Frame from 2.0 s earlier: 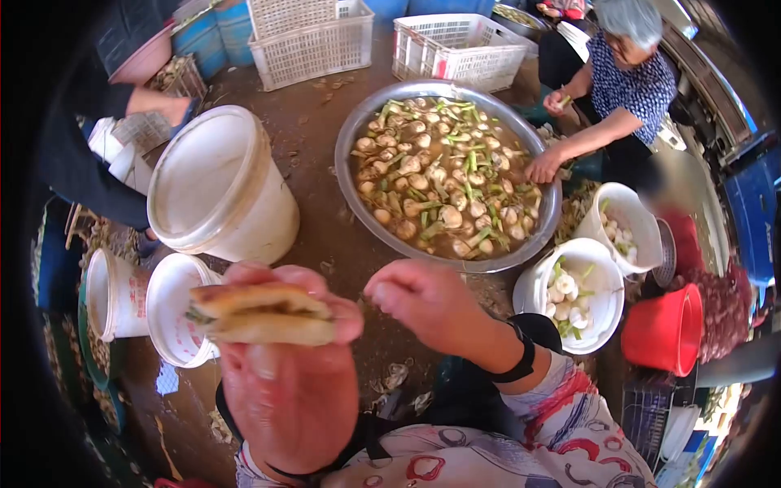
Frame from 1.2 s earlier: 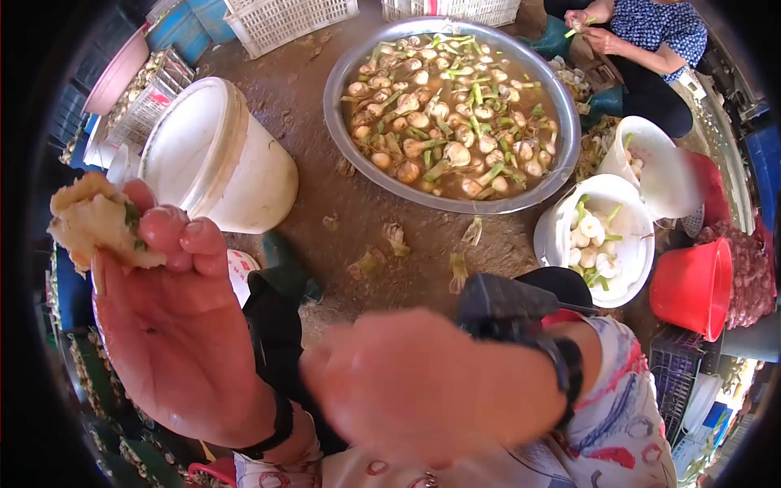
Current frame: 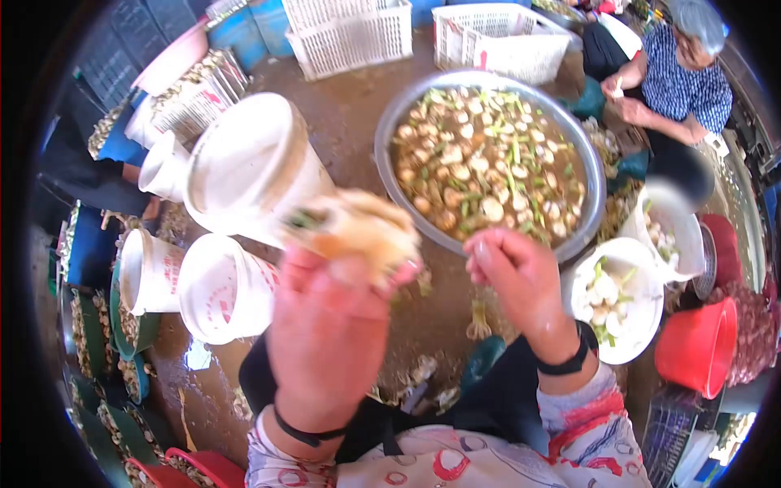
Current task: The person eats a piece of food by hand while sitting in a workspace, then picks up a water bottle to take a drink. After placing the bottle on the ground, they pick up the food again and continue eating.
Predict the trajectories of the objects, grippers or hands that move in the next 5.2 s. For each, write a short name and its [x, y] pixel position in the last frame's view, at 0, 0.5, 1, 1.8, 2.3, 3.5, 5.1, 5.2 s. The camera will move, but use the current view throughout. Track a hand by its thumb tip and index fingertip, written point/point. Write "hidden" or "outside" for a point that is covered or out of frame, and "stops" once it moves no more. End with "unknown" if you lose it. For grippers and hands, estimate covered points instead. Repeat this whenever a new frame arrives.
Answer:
piece of stuffed flatbread: [354, 232] [442, 269] [388, 223] [375, 231] [379, 256] hidden hidden hidden
left hand: [318, 266]/[335, 202] [433, 306]/[440, 253] [385, 260]/[400, 214] [369, 263]/[390, 218] [329, 258]/[382, 231] [358, 478]/[390, 425] unknown
right hand: [481, 249]/[469, 250] [501, 308]/[513, 240] [428, 253]/[435, 214] [407, 261]/[405, 217] [405, 264]/[400, 227] [469, 471]/[453, 469] unknown

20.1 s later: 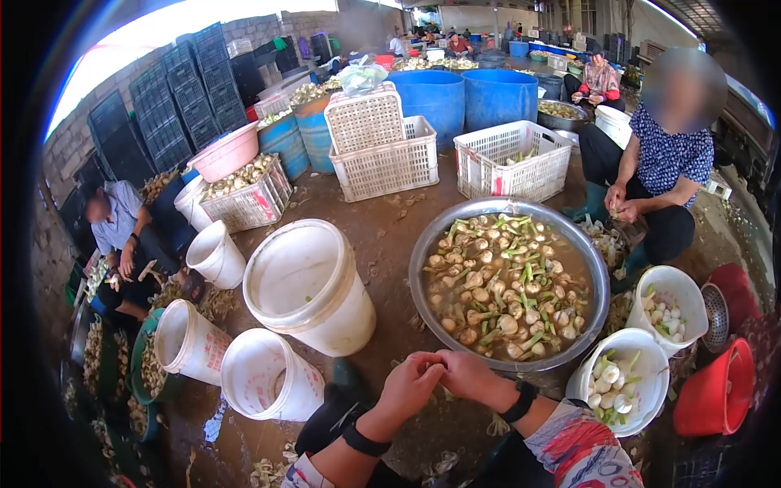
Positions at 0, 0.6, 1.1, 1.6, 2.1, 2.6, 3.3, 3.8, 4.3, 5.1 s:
right hand: [431, 368]/[434, 363] [432, 368]/[434, 364] [431, 369]/[432, 364] [434, 368]/[437, 363] [437, 370]/[441, 365] [434, 370]/[437, 366] [435, 368]/[439, 372] [437, 365]/[442, 368] [434, 373]/[440, 372] [437, 380]/[438, 379]

